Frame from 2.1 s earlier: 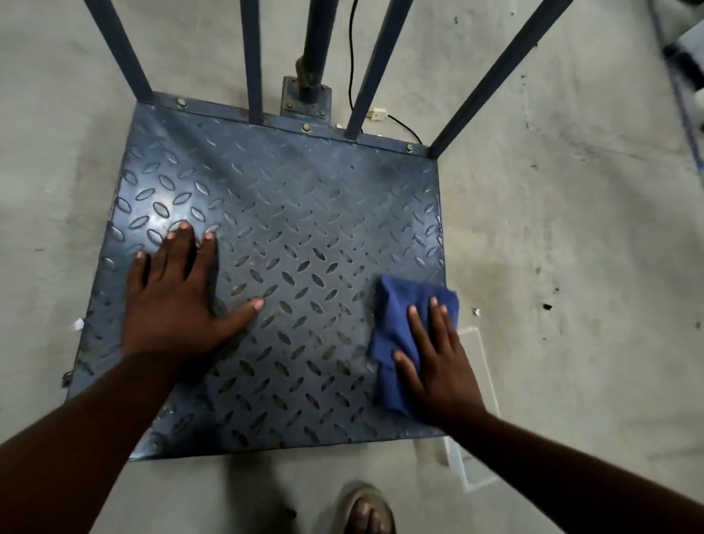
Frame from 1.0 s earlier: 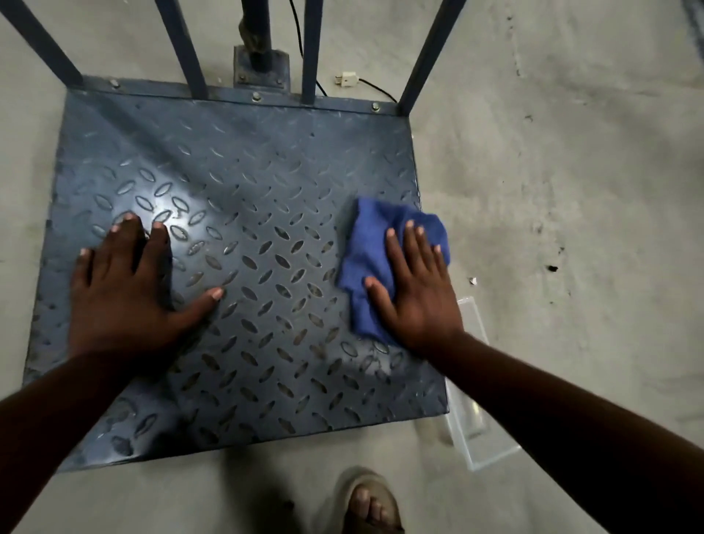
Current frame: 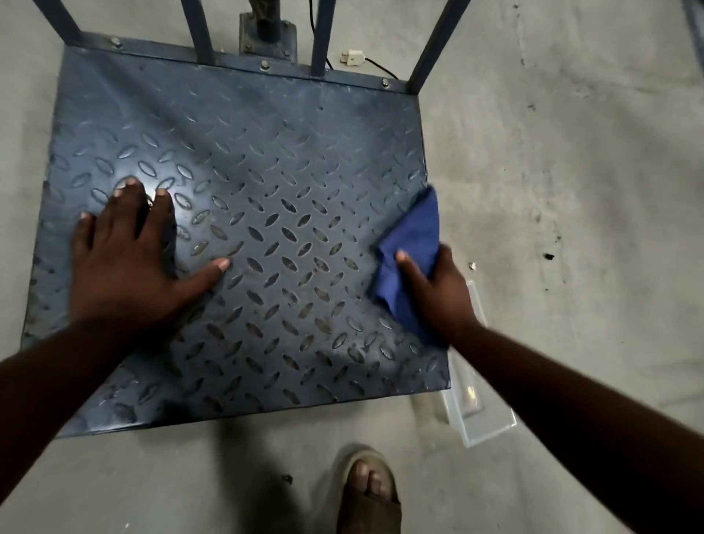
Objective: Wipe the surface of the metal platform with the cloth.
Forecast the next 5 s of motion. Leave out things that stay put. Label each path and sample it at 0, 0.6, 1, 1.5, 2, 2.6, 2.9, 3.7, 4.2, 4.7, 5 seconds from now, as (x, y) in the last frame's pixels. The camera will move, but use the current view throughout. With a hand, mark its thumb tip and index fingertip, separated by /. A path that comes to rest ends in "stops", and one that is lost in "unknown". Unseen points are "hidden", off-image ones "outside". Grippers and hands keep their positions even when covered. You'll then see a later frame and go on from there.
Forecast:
blue cloth: (409, 262) (397, 191) (413, 246) (401, 237) (395, 155) (392, 145) (393, 168) (409, 313) (408, 282) (411, 283) (405, 211)
left hand: (224, 255)/(155, 185) (373, 254)/(325, 179) (369, 253)/(326, 179) stops
right hand: (401, 255)/(419, 254) (388, 188)/(409, 159) (380, 257)/(390, 219) (385, 239)/(417, 198) (382, 152)/(427, 124) (382, 142)/(413, 113) (385, 171)/(413, 133) (395, 330)/(424, 271) (400, 290)/(427, 246) (405, 282)/(434, 243) (402, 209)/(432, 176)

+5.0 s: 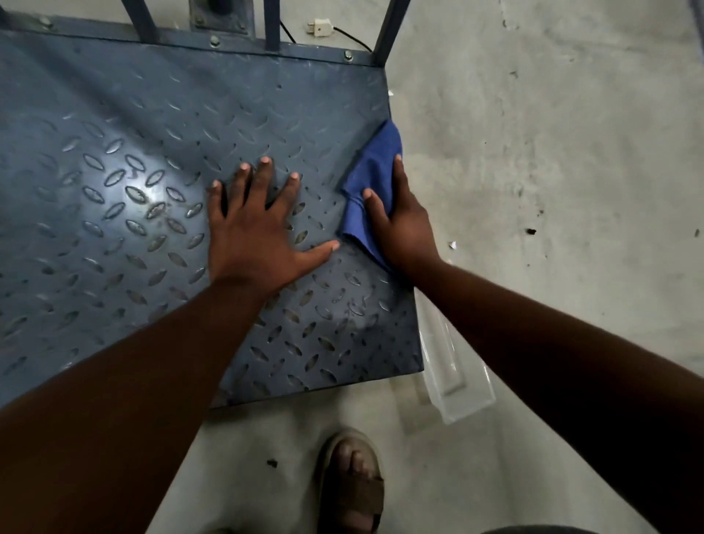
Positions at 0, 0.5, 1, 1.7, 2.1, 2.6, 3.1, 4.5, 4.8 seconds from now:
blue cloth: (373, 194) (371, 205) (359, 171) (357, 174) (287, 179) (277, 242) (296, 231) (315, 241) (294, 229)
left hand: (338, 238)/(290, 168) (335, 236)/(290, 167) (333, 240)/(291, 173) (197, 267)/(144, 184) (199, 275)/(151, 197) (186, 342)/(147, 201) (184, 354)/(153, 216) (187, 286)/(157, 200) (189, 328)/(148, 209)
right hand: (369, 192)/(400, 156) (365, 205)/(401, 164) (318, 172)/(339, 133) (314, 165)/(329, 131) (206, 192)/(248, 124) (228, 302)/(213, 201) (261, 284)/(234, 185) (283, 297)/(254, 201) (236, 278)/(230, 180)

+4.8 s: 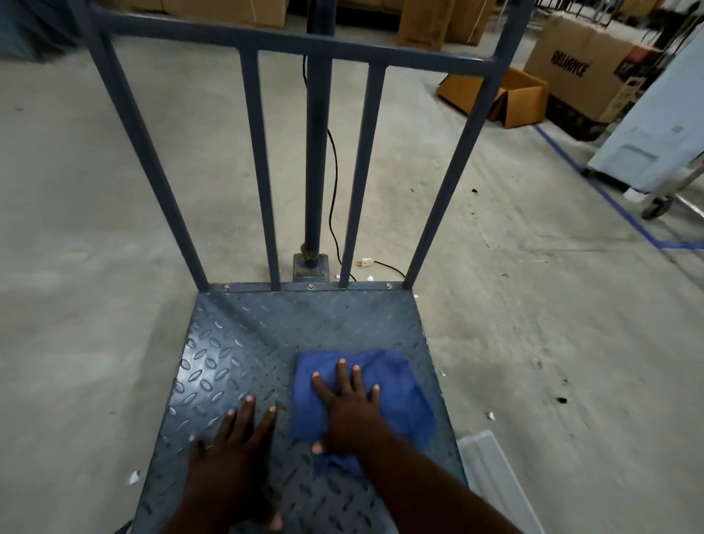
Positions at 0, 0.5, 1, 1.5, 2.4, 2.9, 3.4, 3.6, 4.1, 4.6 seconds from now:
blue cloth: (361, 405) (329, 398) (301, 354) (265, 349) (215, 341) (372, 337) (246, 338) (375, 323) (279, 355) (317, 477)
left hand: (284, 493)/(272, 394) (281, 505)/(261, 432) (275, 497)/(262, 425) (274, 493)/(261, 420) (272, 492)/(260, 422) (268, 486)/(251, 417) (269, 482)/(253, 419) (269, 483)/(251, 418) (267, 482)/(249, 429) (238, 441)/(219, 401)
right hand: (318, 447)/(319, 370) (290, 437)/(285, 388) (270, 390)/(265, 349) (228, 340)/(237, 321) (179, 359)/(187, 327) (331, 326)/(357, 306) (213, 354)/(224, 320) (346, 315)/(369, 298) (245, 373)/(255, 342) (296, 527)/(276, 480)

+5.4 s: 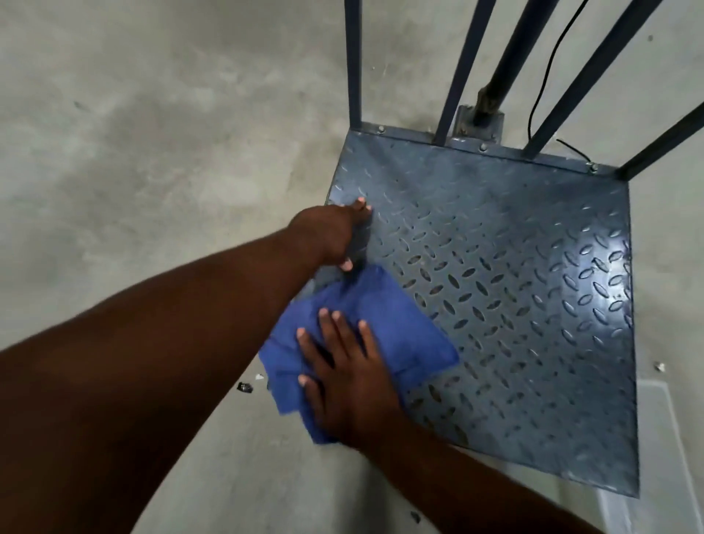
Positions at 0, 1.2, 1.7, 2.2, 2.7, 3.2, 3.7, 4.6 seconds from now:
blue cloth: (352, 350) (430, 374) (579, 425) (576, 444) (574, 446) (588, 389) (583, 333) (575, 310)
left hand: (344, 268)/(369, 199) (385, 294)/(356, 252) (406, 305)/(365, 250) (491, 333)/(448, 272) stops
right hand: (305, 377)/(306, 332) (443, 428)/(395, 396) (544, 477)/(567, 406) (531, 508)/(547, 430) (578, 511)/(569, 444) (593, 377)/(632, 345) (586, 327)/(628, 302) (553, 298)/(585, 265)

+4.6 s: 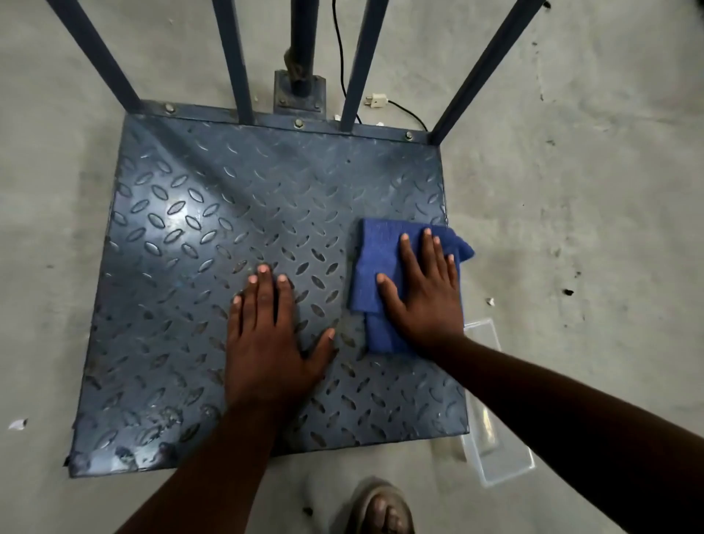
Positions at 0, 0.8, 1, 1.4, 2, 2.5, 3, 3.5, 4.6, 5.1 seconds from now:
blue cloth: (405, 283) (393, 254) (391, 252) (312, 196) (188, 179) (406, 193) (386, 137) (428, 167) (362, 200) (330, 146)
left hand: (327, 326)/(274, 274) (329, 330)/(278, 276) (306, 331)/(267, 268) (292, 322)/(246, 267) (289, 329)/(252, 268) (293, 322)/(246, 262) (294, 321)/(246, 262) (292, 322)/(245, 263) (301, 285)/(252, 228) (308, 238)/(261, 178)
right hand: (384, 277)/(408, 237) (352, 247)/(370, 208) (351, 245)/(372, 205) (255, 181)/(280, 148) (137, 189)/(132, 153) (364, 171)/(388, 147) (376, 109)/(376, 101) (425, 161)/(434, 154) (332, 200)/(336, 169) (293, 142)/(307, 114)

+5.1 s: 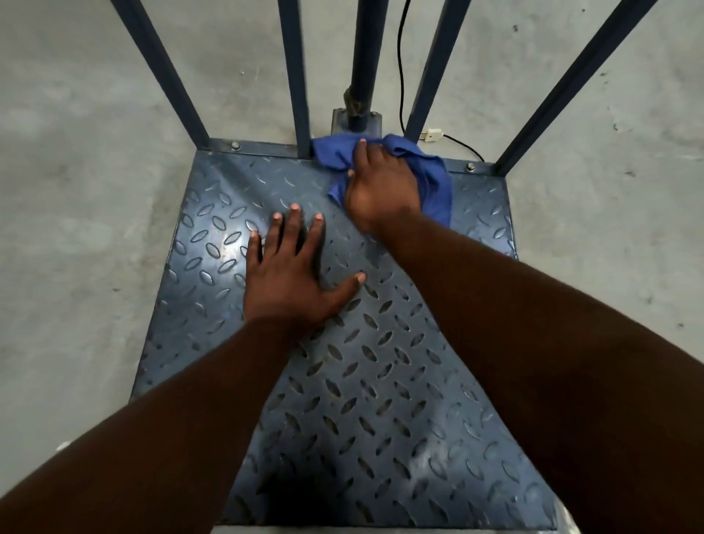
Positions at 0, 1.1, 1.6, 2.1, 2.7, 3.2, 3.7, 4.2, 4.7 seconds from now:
blue cloth: (387, 178) (322, 151) (264, 163) (418, 231) (408, 249) (434, 264) (471, 364) (460, 323) (471, 353)
left hand: (362, 272)/(317, 209) (354, 274)/(315, 216) (356, 272)/(317, 207) (359, 269)/(314, 206) (369, 274)/(320, 217) (385, 370)/(302, 247) (396, 447)/(310, 299) (384, 446)/(321, 300) (377, 448)/(318, 298)
right hand: (350, 174)/(365, 147) (319, 148)/(330, 127) (264, 160)/(252, 136) (413, 243)/(410, 216) (397, 277)/(393, 225) (427, 304)/(428, 237) (458, 385)/(442, 353) (425, 335)/(413, 297) (457, 339)/(448, 332)

